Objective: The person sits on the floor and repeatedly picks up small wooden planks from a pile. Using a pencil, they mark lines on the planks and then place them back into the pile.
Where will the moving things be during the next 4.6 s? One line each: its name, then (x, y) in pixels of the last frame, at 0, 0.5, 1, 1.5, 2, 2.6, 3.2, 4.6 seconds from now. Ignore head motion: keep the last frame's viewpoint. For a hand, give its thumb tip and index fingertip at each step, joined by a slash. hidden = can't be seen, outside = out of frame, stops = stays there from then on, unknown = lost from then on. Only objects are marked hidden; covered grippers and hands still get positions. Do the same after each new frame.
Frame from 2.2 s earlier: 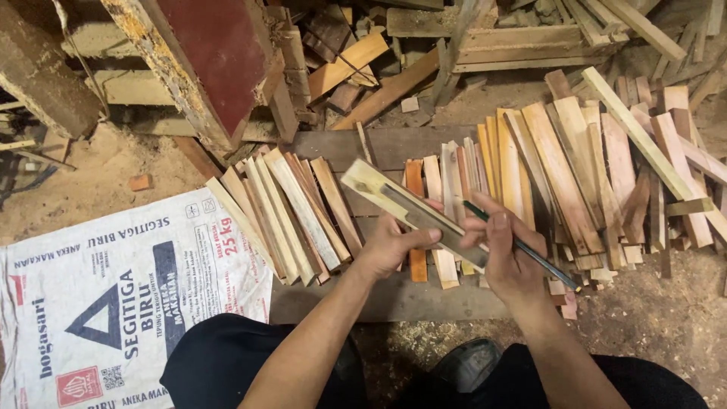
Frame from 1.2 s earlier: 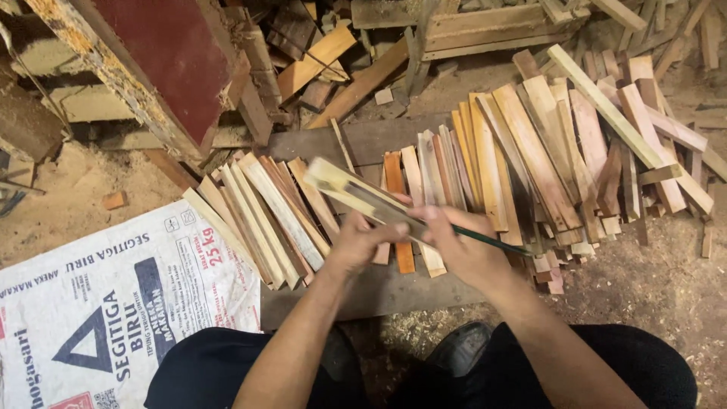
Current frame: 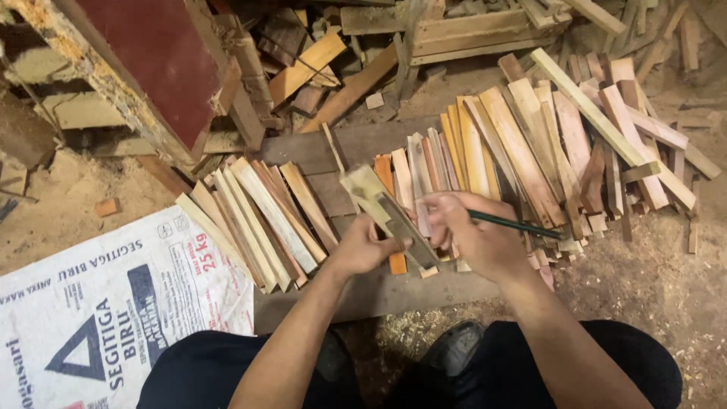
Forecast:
green pencil: (505, 223) (478, 198) (436, 251) (356, 230) (350, 232) (429, 245) (431, 237) (436, 262)
flat gray-brown notched template: (406, 232) (409, 236) (375, 235) (290, 238) (293, 217) (409, 203) (412, 200) (386, 216)
pale cream plank with dark knot: (386, 214) (393, 222) (374, 204) (319, 207) (305, 205) stops
orange-yellow plank: (390, 212) (390, 212) (390, 212) (390, 212) (390, 212) (385, 200) (394, 199) (361, 211)
left hand: (409, 248)/(409, 228) (411, 249)/(416, 229) (376, 221)/(365, 208) (264, 199)/(257, 194) (277, 198)/(272, 189) (409, 248)/(387, 238) (408, 262)/(389, 245) (406, 230)/(400, 202)
right hand: (439, 196)/(424, 204) (446, 168)/(434, 183) (398, 239)/(402, 233) (338, 221)/(335, 215) (330, 223)/(328, 219) (409, 235)/(422, 221) (415, 228)/(425, 218) (413, 245)/(416, 222)

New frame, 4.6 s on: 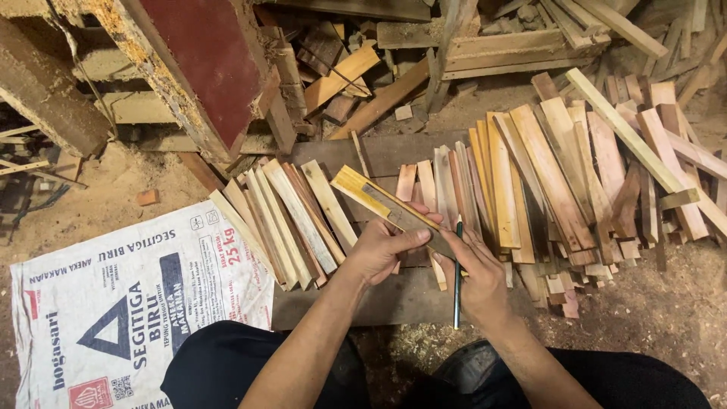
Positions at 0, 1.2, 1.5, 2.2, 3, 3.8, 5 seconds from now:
green pencil: (458, 273) (488, 250) (495, 252) (517, 261) (504, 268) (543, 264) (446, 254)
flat gray-brown notched template: (411, 223) (409, 222) (409, 223) (379, 207) (391, 220) (429, 248) (358, 220)
orange-yellow plank: (395, 211) (400, 212) (397, 210) (373, 199) (380, 208) (423, 233) (397, 206)
left hand: (430, 238)/(426, 210) (439, 264)/(438, 244) (438, 261)/(437, 242) (390, 214)/(388, 190) (409, 232)/(407, 204) (436, 273)/(439, 259) (362, 213)/(362, 211)
right hand: (436, 254)/(441, 231) (439, 218)/(422, 217) (440, 216)/(423, 219) (467, 243)/(456, 255) (454, 244)/(442, 246) (482, 226)/(460, 222) (418, 234)/(418, 227)

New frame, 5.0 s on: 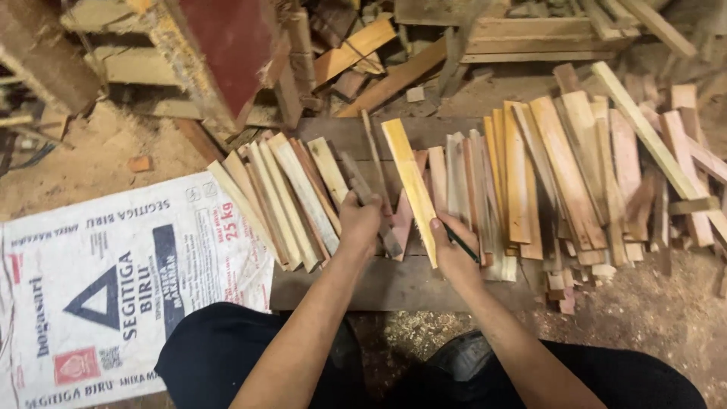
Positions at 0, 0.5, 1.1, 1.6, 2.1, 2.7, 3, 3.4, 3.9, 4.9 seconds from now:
green pencil: (460, 243) (369, 221) (412, 236) (476, 243) (478, 240) (487, 239) (487, 245) (474, 246) (490, 244) (554, 233)
flat gray-brown notched template: (370, 202) (322, 194) (371, 184) (457, 196) (467, 182) (460, 172) (453, 174) (423, 197) (421, 188) (412, 185)
orange-yellow plank: (412, 191) (337, 183) (347, 187) stops
salmon pink plank: (406, 207) (406, 207) (406, 207) (413, 194) (429, 187) (409, 187) (404, 185) (404, 183) (400, 177) (396, 176)
left hand: (375, 195)/(375, 193) (326, 185)/(324, 176) (371, 190)/(365, 177) (420, 250)/(394, 236) (446, 254)/(443, 236) (429, 210)/(420, 187) (423, 200)/(416, 179) (431, 201)/(422, 173) (423, 189)/(415, 165) (405, 182)/(400, 159)
right hand: (433, 221)/(432, 213) (365, 225)/(363, 214) (377, 226)/(389, 210) (459, 230)/(468, 222) (462, 221)/(473, 211) (462, 215)/(471, 202) (461, 217)/(472, 197) (449, 228)/(459, 209) (461, 222)/(476, 205) (532, 191)/(539, 172)

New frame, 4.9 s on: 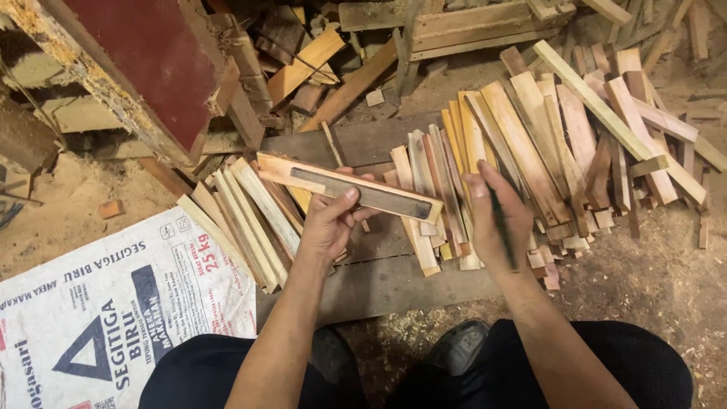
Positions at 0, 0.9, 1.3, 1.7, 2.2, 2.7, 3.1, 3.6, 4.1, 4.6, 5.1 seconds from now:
green pencil: (500, 222) (473, 236) (474, 235) (479, 230) (496, 234) (470, 238) (502, 233) (499, 231) (495, 230) (441, 245) (418, 233)
flat gray-brown notched template: (363, 194) (399, 221) (393, 215) (375, 208) (372, 208) (405, 229) (348, 198) (398, 226) (416, 237) (382, 220) (351, 222)
salmon pink plank: (350, 187) (381, 206) (372, 200) (351, 193) (352, 192) (389, 214) (331, 189) (386, 207) (414, 216) (374, 207) (381, 201)
left hand: (355, 192)/(349, 171) (417, 236)/(412, 214) (410, 223)/(405, 204) (382, 209)/(374, 181) (377, 207)/(368, 182) (426, 246)/(424, 231) (339, 193)/(334, 174) (400, 244)/(400, 227) (415, 261)/(404, 257) (390, 214)/(375, 207) (345, 209)/(342, 202)
right hand: (473, 184)/(478, 165) (434, 210)/(422, 228) (431, 208)/(418, 224) (436, 205)/(423, 222) (443, 205)/(433, 206) (424, 210)/(409, 213) (451, 207)/(436, 216) (453, 199)/(439, 191) (439, 209)/(427, 217) (408, 239)/(406, 229) (396, 221)/(398, 215)

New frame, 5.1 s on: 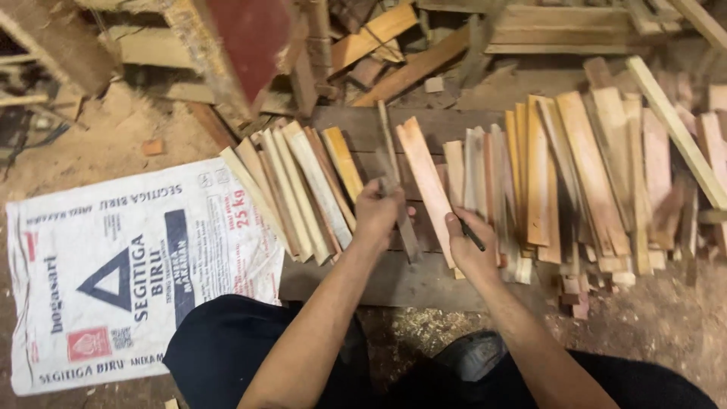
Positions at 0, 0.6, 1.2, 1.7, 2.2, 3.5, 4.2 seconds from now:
green pencil: (469, 233) (445, 232) (421, 230) (460, 242) (517, 223) (524, 266) (505, 266)
flat gray-brown notched template: (399, 207) (330, 186) (390, 183) (454, 211) (496, 187) (497, 186) (456, 218)
salmon pink plank: (428, 191) (339, 172) (345, 172) stops
whitish gray plank: (473, 176) (473, 176) (473, 176) (473, 176) (474, 182) (450, 203) (439, 209)
left hand: (397, 192)/(393, 184) (321, 169)/(317, 162) (390, 190)/(381, 175) (448, 223)/(443, 214) (439, 212)/(438, 208) (476, 233)/(467, 201) (476, 239)/(476, 209)
right hand: (450, 215)/(450, 210) (359, 199)/(359, 189) (398, 227)/(403, 208) (473, 238)/(477, 231) (489, 225)/(491, 231) (503, 235)/(520, 210) (481, 246)/(489, 231)

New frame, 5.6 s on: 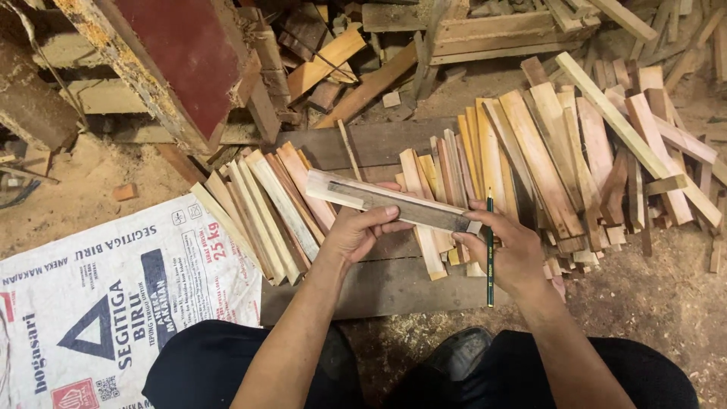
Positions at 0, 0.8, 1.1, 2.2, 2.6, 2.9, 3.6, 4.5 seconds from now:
green pencil: (490, 250) (531, 250) (479, 251) (531, 237) (516, 238) (526, 249) (485, 252) (443, 232)
flat gray-brown notched template: (400, 208) (428, 225) (411, 224) (377, 202) (385, 202) (423, 240) (425, 241) (372, 220)
whitish gray plank: (392, 202) (415, 219) (400, 221) (369, 196) (375, 197) (415, 230) (415, 231) (393, 211)
left hand: (392, 213)/(393, 189) (434, 238)/(431, 210) (447, 267)/(446, 235) (378, 203)/(376, 178) (382, 208)/(381, 187) (417, 258)/(428, 238) (421, 251)/(422, 227) (365, 199)/(357, 193)
right hand: (460, 238)/(469, 215) (490, 219)/(467, 210) (439, 221)/(421, 219) (486, 215)/(470, 225) (468, 216)/(457, 223) (472, 217)/(448, 213) (452, 229)/(452, 218) (407, 228)/(409, 223)

